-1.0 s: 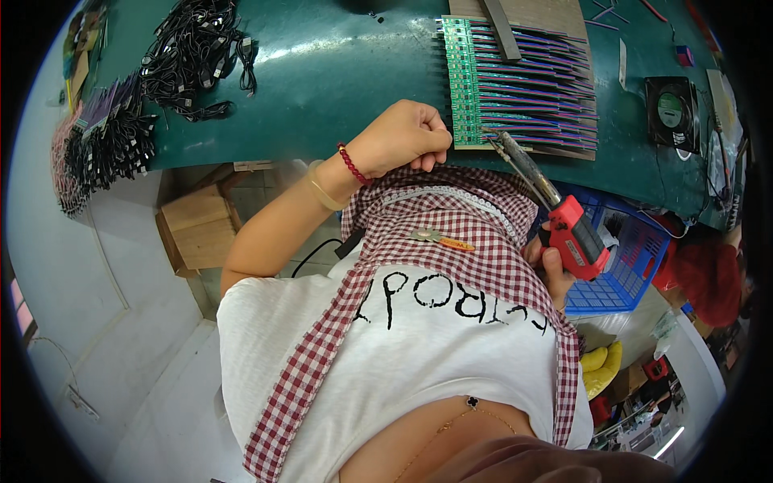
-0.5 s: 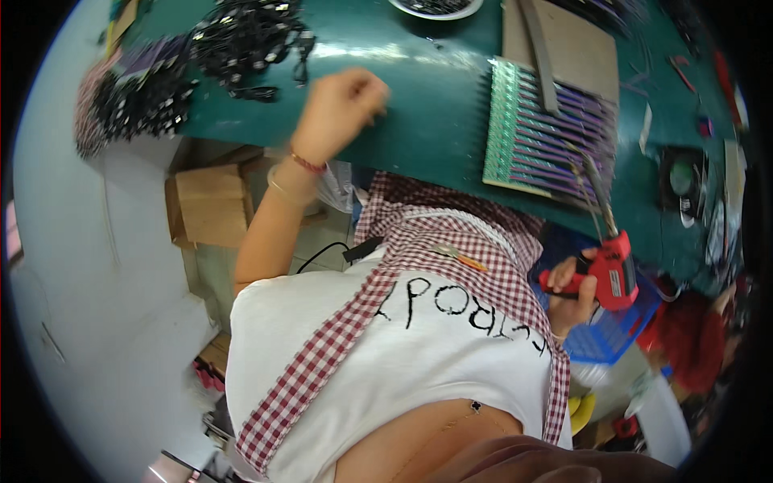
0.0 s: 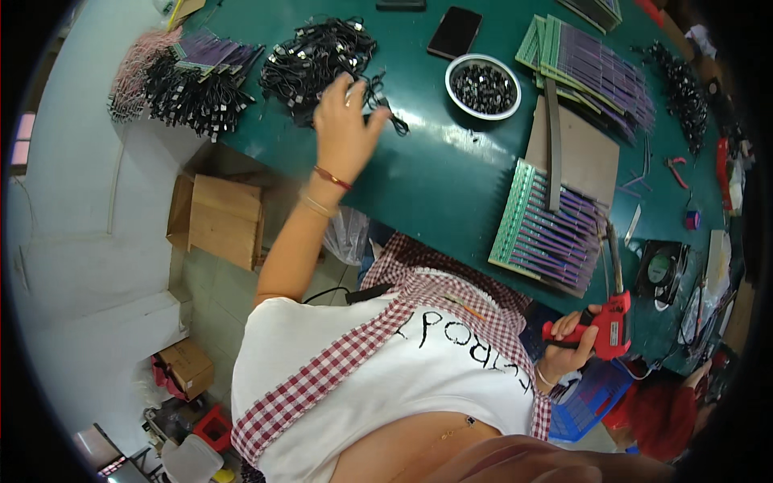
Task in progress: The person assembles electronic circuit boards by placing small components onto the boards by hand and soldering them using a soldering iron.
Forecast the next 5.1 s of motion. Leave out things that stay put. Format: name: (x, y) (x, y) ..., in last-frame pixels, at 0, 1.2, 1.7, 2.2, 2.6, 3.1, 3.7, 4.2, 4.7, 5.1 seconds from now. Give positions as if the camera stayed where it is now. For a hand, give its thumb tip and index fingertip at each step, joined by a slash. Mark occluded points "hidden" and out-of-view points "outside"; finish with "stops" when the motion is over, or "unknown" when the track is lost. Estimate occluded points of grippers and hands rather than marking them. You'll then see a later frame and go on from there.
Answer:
red soldering gun: (611, 324) (642, 309) (636, 318) (626, 299) (586, 256) (593, 257) (590, 268) (607, 268) (594, 264) (609, 289)
pile of black USB cables: (314, 66) (339, 97) (347, 89) stops
single coiled black USB cable: (389, 109) (389, 109) (416, 155) (472, 206) (520, 247) (519, 271) (519, 264) (524, 269) (530, 260) (477, 158)
left hand: (381, 108)/(357, 76) (363, 152)/(301, 123) (424, 165)/(416, 158) (468, 214)/(467, 199) (522, 247)/(519, 243) (516, 275)/(515, 265) (513, 261)/(509, 257) (522, 270)/(519, 263) (519, 259)/(522, 253) (516, 187)/(518, 180)
right hand: (597, 328)/(593, 305) (628, 317)/(623, 288) (622, 326)/(618, 298) (596, 311)/(601, 278) (543, 269)/(566, 245) (545, 274)/(563, 252) (542, 274)/(551, 264) (564, 267)/(584, 251) (546, 266)/(553, 259) (574, 289)/(587, 271)

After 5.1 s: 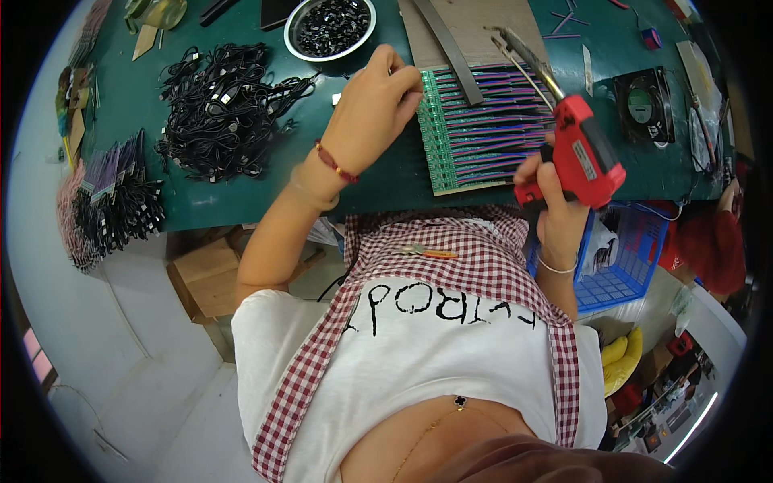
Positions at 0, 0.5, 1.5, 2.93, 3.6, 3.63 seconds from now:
red soldering gun: (582, 147) (538, 153) (546, 164) (546, 169) (562, 169) (564, 170)
single coiled black USB cable: (342, 98) (343, 69) (348, 65) (348, 58) (342, 63) (340, 65)
left hand: (416, 95)/(413, 87) (414, 70)/(410, 66) stops
right hand: (540, 166)/(548, 138) (507, 175)/(514, 173) (512, 184)/(517, 189) (512, 190)/(516, 193) (529, 187)/(532, 174) (531, 186)/(534, 172)

